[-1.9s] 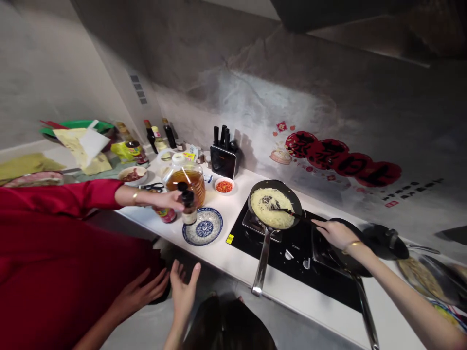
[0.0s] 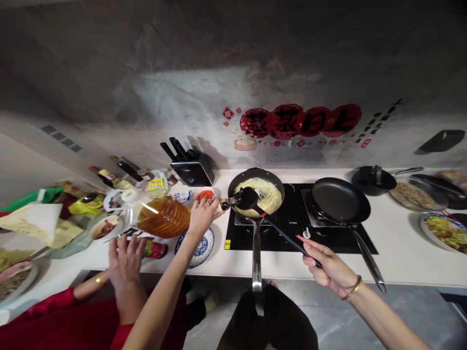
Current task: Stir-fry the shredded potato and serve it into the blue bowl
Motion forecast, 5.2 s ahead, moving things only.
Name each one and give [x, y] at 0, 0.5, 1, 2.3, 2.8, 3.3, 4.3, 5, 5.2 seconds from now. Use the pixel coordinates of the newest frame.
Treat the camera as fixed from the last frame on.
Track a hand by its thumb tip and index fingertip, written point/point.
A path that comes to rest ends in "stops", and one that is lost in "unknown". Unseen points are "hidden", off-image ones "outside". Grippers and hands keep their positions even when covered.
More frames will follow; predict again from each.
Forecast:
black spatula: [277, 228] [279, 229] [279, 230] [278, 218] [274, 205] [278, 209] [256, 193] [262, 185] [276, 189]
dark sauce bottle with flip cap: [219, 205] [218, 204] [216, 202] hidden [118, 268] [77, 259] hidden hidden hidden
right hand: [302, 242]/[295, 237] [303, 243]/[295, 238] [304, 245]/[296, 239] [301, 229]/[295, 225] [302, 210]/[287, 203] [300, 206]/[289, 204] [278, 198]/[271, 194] [278, 192]/[274, 187] [297, 188]/[292, 187]

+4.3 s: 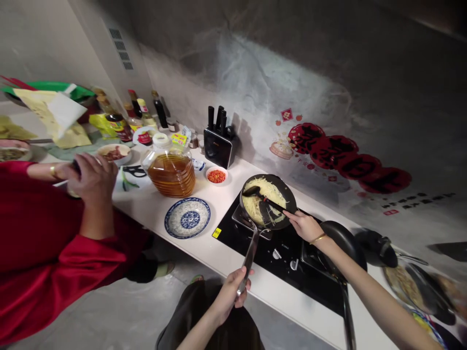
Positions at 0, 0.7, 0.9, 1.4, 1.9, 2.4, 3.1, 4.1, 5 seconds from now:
black spatula: [273, 203] [281, 198] [294, 211] [297, 209] [280, 218] [286, 221] [284, 217] [289, 209] [277, 220]
right hand: [294, 221]/[286, 212] [295, 214]/[291, 206] [319, 223]/[311, 218] [304, 217]/[304, 212] [298, 227]/[293, 218] [303, 230]/[298, 222] [303, 234]/[300, 227] [302, 222]/[300, 217] [291, 234]/[288, 226]

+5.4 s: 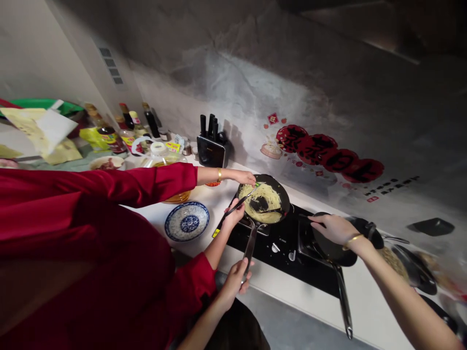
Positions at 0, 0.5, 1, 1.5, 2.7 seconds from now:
black spatula: [290, 214] [275, 198] [275, 206] [291, 220] [275, 201]
left hand: [247, 258]/[253, 263] [248, 258]/[252, 263] [244, 255]/[250, 262] [239, 258]/[230, 243] [247, 263]/[251, 262]
right hand: [311, 223]/[306, 219] [287, 209]/[285, 204] [287, 216]/[284, 210] [304, 228]/[299, 223] [283, 210]/[281, 206]

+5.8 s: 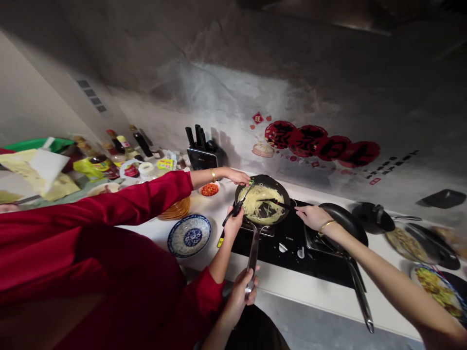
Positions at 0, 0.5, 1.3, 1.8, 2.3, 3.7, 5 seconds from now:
black spatula: [282, 205] [282, 215] [283, 198] [285, 218] [292, 201] [293, 202] [287, 216]
right hand: [297, 211]/[294, 208] [297, 218]/[291, 214] [291, 203]/[288, 199] [304, 219]/[297, 216] [308, 204]/[304, 205] [307, 204]/[303, 205] [308, 214]/[304, 214]

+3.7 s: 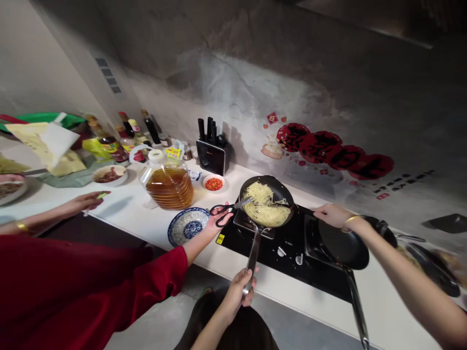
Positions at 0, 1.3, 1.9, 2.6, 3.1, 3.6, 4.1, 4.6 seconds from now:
black spatula: [299, 208] [292, 221] [297, 210] [287, 204] [281, 241] [286, 228] [279, 218] [285, 221]
right hand: [314, 212]/[309, 212] [315, 223]/[309, 221] [307, 203]/[316, 212] [298, 215]/[296, 212] [289, 265]/[289, 251] [296, 250]/[294, 240] [298, 226]/[291, 221] [307, 225]/[299, 220]

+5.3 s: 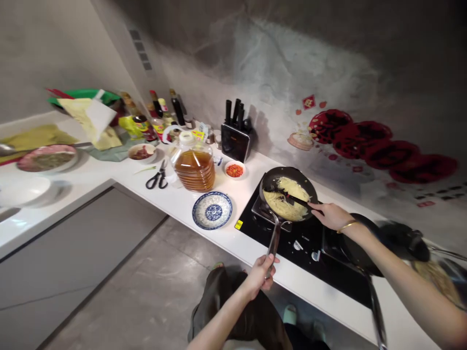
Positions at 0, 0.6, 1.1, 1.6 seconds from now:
black spatula: [296, 199] [310, 195] [298, 202] [293, 219]
left hand: [273, 252]/[278, 262] [273, 252]/[278, 261] [254, 242]/[260, 251] [205, 218]/[201, 217]
right hand: [316, 209]/[310, 203] [321, 210]/[320, 204] [317, 222]/[313, 213] [256, 242]/[254, 225]

